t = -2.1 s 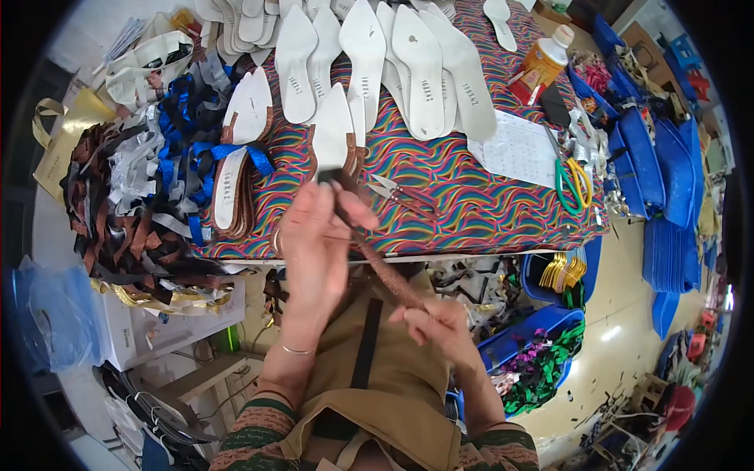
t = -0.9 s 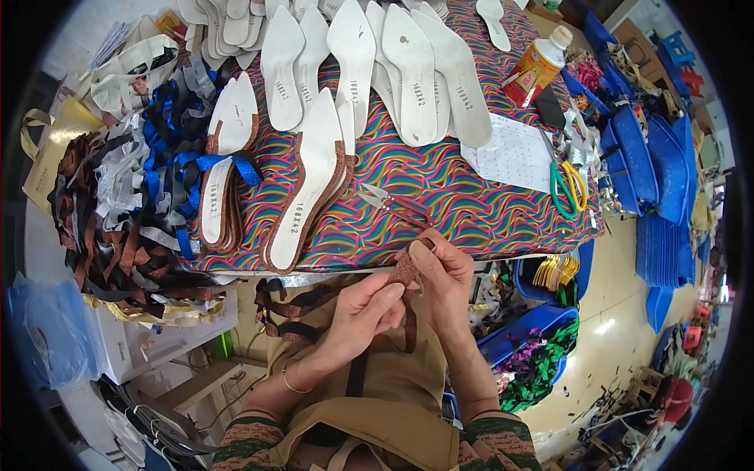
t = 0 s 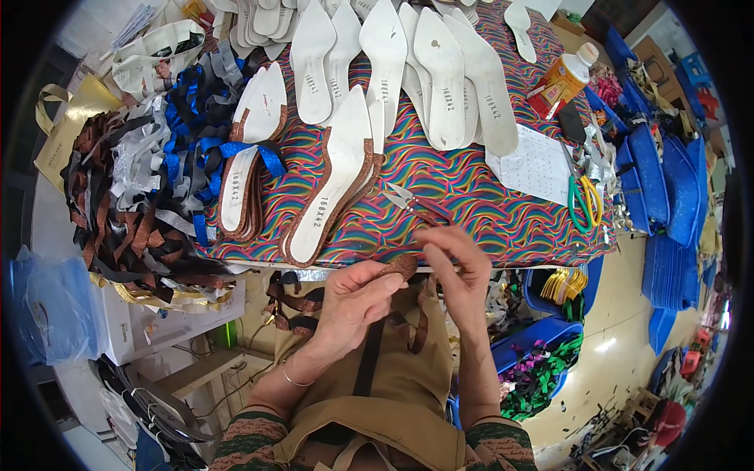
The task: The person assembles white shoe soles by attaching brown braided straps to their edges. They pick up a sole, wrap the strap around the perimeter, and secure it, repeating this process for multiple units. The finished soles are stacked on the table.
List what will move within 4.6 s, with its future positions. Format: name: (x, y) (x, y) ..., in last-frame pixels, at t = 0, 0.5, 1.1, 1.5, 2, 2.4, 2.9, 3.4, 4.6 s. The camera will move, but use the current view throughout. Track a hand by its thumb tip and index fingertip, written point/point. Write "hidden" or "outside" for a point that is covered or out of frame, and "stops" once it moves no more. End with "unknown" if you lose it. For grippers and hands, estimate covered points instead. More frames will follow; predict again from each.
brown braided strap: (401, 266) (386, 252) (383, 251) (384, 249) (387, 253) (397, 263) (403, 267) (450, 293) (465, 210)
red-handled thread snips: (416, 204) (416, 204) (408, 195) (437, 274) (406, 273) (404, 272) (417, 267) (492, 279) (505, 147)
stack of brown-edged soles: (337, 179) (337, 179) (337, 179) (337, 179) (337, 179) (337, 179) (337, 179) (337, 179) (315, 166)
left hand: (393, 277)/(402, 276) (374, 259)/(378, 257) (373, 256)/(375, 254) (373, 255)/(375, 254) (375, 259)/(377, 257) (385, 269)/(387, 265) (388, 270)/(390, 266) (439, 293)/(455, 292) (335, 217)/(311, 179)
right hand: (424, 258)/(423, 237) (409, 262)/(404, 241) (427, 222)/(423, 208) (439, 279)/(431, 267) (412, 290)/(400, 262) (409, 284)/(401, 260) (421, 282)/(413, 268) (451, 286)/(456, 275) (493, 141)/(485, 144)

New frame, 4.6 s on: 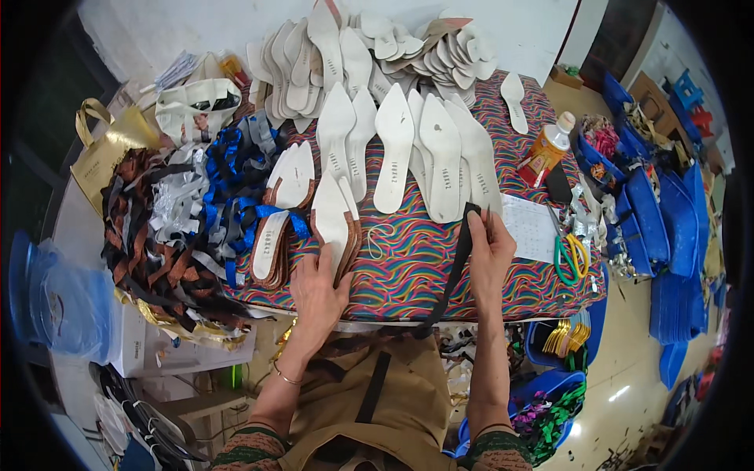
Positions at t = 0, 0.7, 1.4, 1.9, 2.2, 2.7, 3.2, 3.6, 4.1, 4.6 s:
brown braided strap: (455, 273) (459, 292) (459, 291) (461, 289) (459, 287) (478, 302) (498, 338) (428, 317) (422, 331) (423, 335)
red-handled thread snips: (488, 219) hidden hidden hidden hidden hidden (536, 346) (461, 328) (451, 339) (453, 327)
white sole with small spot: (443, 155) (441, 157) (430, 148) (420, 153) (428, 143) (400, 315) (415, 322) (393, 323) (392, 319) (399, 322)
stack of brown-edged soles: (336, 235) (357, 256) stops
left hand: (349, 277)/(330, 245) (452, 192)/(434, 141) (441, 177)/(425, 144) (413, 173)/(416, 146) (423, 187)/(428, 139) (418, 324)/(422, 290) (425, 317)/(427, 305) (403, 321)/(406, 310) (404, 319)/(407, 312) (411, 322)/(412, 309)
right hand: (477, 216)/(472, 218) (481, 210)/(488, 200) (488, 197)/(490, 197) (495, 195)/(493, 193) (497, 194)/(490, 197) (526, 229)/(523, 225) (514, 325)/(505, 321) (435, 317)/(434, 309) (427, 320)/(428, 314) (424, 318)/(421, 315)

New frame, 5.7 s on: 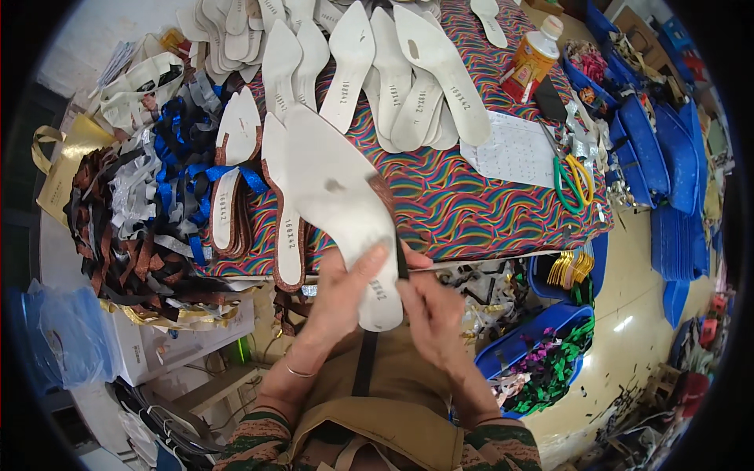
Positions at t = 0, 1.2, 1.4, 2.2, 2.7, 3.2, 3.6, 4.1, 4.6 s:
brown braided strap: (401, 259) (387, 247) (395, 296) (410, 282) (392, 315) (393, 309) (419, 304) (389, 282) (410, 281)
red-handled thread snips: hidden hidden hidden (453, 318) (458, 305) (463, 292) (510, 298) (440, 314) (450, 312)
white sole with small spot: (351, 218) (347, 218) (324, 207) (324, 252) (372, 317) (363, 299) (370, 317) (378, 298) (397, 284)
left hand: (380, 245)/(399, 243) (401, 263)/(403, 254) (373, 229)/(380, 224) (382, 269)/(393, 260) (372, 332)/(369, 310) (336, 315)/(349, 289) (389, 335)/(392, 311) (382, 247)/(406, 234) (423, 297)/(440, 263)
right hand: (404, 296)/(401, 284) (407, 304)/(407, 263) (410, 338)/(407, 308) (421, 303)/(421, 296) (424, 329)/(422, 316) (431, 316)/(429, 313) (464, 310)/(471, 303) (400, 311)/(398, 305) (414, 308)/(417, 303)

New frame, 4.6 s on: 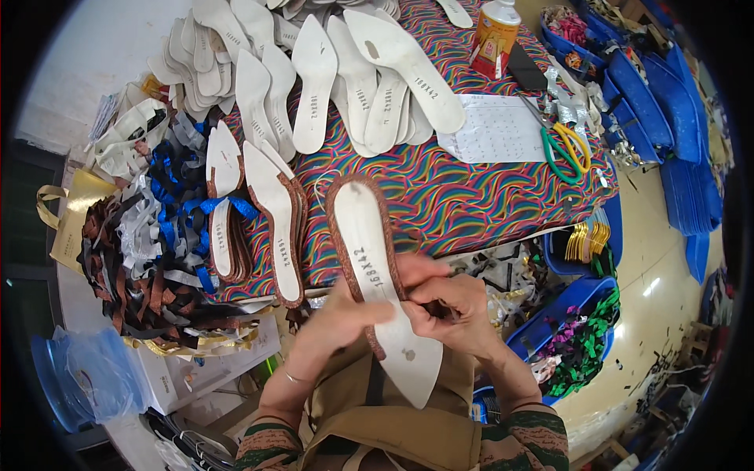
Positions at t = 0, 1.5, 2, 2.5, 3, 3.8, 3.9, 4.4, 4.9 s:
brown braided strap: (398, 283) (461, 122) (406, 135) (407, 166) (409, 125) stops
red-handled thread snips: (443, 310) hidden (378, 282) (375, 283) (380, 261) (407, 291) (411, 295) (409, 218) (419, 224)
white sole with small spot: (383, 288) (293, 267) (297, 272) (304, 286) (307, 286) (318, 273) (324, 272) (375, 301) (385, 299)
left hand: (408, 299)/(424, 261) (257, 239)/(263, 230) (267, 246)/(272, 237) (277, 260)/(279, 250) (296, 265)/(299, 254) (330, 270)/(338, 258) (349, 275)/(347, 246) (396, 328)/(404, 309) (401, 322)/(409, 307)
right hand: (406, 310)/(408, 304) (550, 30)/(560, 18) (375, 274)/(365, 259) (374, 286)/(363, 280) (382, 270)/(375, 265) (387, 304)/(386, 294) (384, 295)/(395, 300) (375, 225)/(386, 239) (383, 233)/(380, 231)

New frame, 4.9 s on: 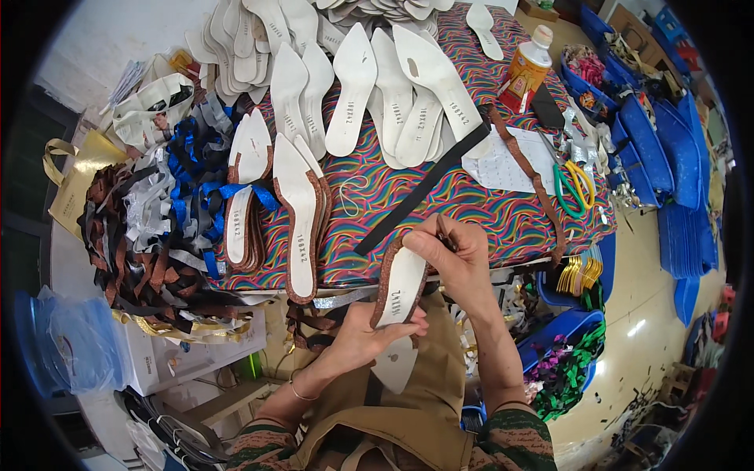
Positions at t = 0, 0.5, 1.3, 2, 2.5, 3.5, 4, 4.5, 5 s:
brown braided strap: (469, 141) (469, 141) (469, 141) (469, 141) (471, 126) (443, 284) (400, 306) (475, 236) (488, 204)
red-handled thread snips: (447, 235) (461, 189) (466, 213) (511, 167) (514, 135) hidden hidden (503, 256) hidden
white sole with small spot: (399, 304) (404, 273) (395, 297) (298, 217) stops
left hand: (411, 327)/(420, 314) (383, 254)/(442, 263) (386, 290)/(406, 264) (294, 236)/(272, 209) (437, 252)/(456, 245) (437, 295)/(458, 327) (393, 227)/(425, 217) (447, 254)/(469, 282) (451, 169)/(432, 122)
right hand: (414, 240)/(409, 237) (435, 188)/(433, 203) (435, 205)/(435, 219) (494, 162)/(492, 159) (498, 129)/(498, 119) (503, 334)/(505, 327) (463, 372)/(466, 370) (486, 259)/(459, 248) (494, 142)/(495, 138)

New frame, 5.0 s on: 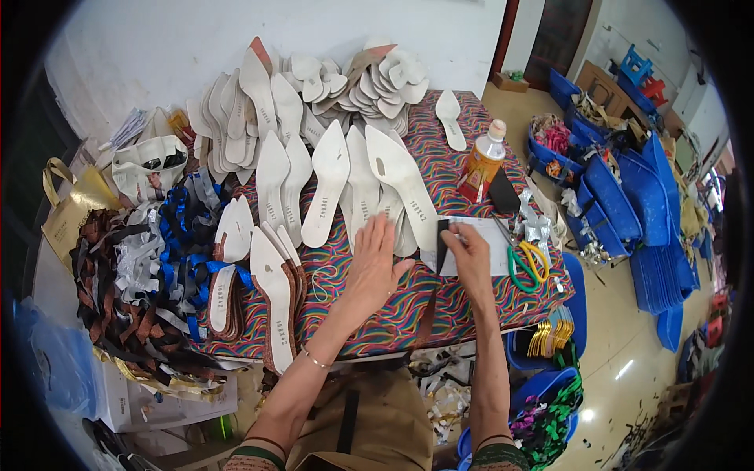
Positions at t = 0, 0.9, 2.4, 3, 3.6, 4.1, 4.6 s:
brown braided strap: (432, 294) hidden (369, 365) (365, 357) (364, 350) (385, 330) (362, 336)
red-handled thread snips: hidden hidden (404, 338) hidden hidden (408, 345) (403, 364)
white sole with large patch: (406, 186) (313, 333) (343, 359) (337, 340) (327, 311) (354, 337) (326, 321)
left hand: (408, 261)/(392, 220) (311, 305)/(318, 296) (357, 344)/(358, 330) (342, 319)/(353, 309) (347, 324)/(368, 329) (386, 372)/(388, 363) (369, 353)/(372, 342)
right hand: (447, 234)/(449, 230) (416, 376)/(422, 381) (371, 343)/(377, 350) (365, 384)/(366, 376) (377, 390)/(369, 377) (382, 346)/(380, 339) (376, 371)/(377, 335)

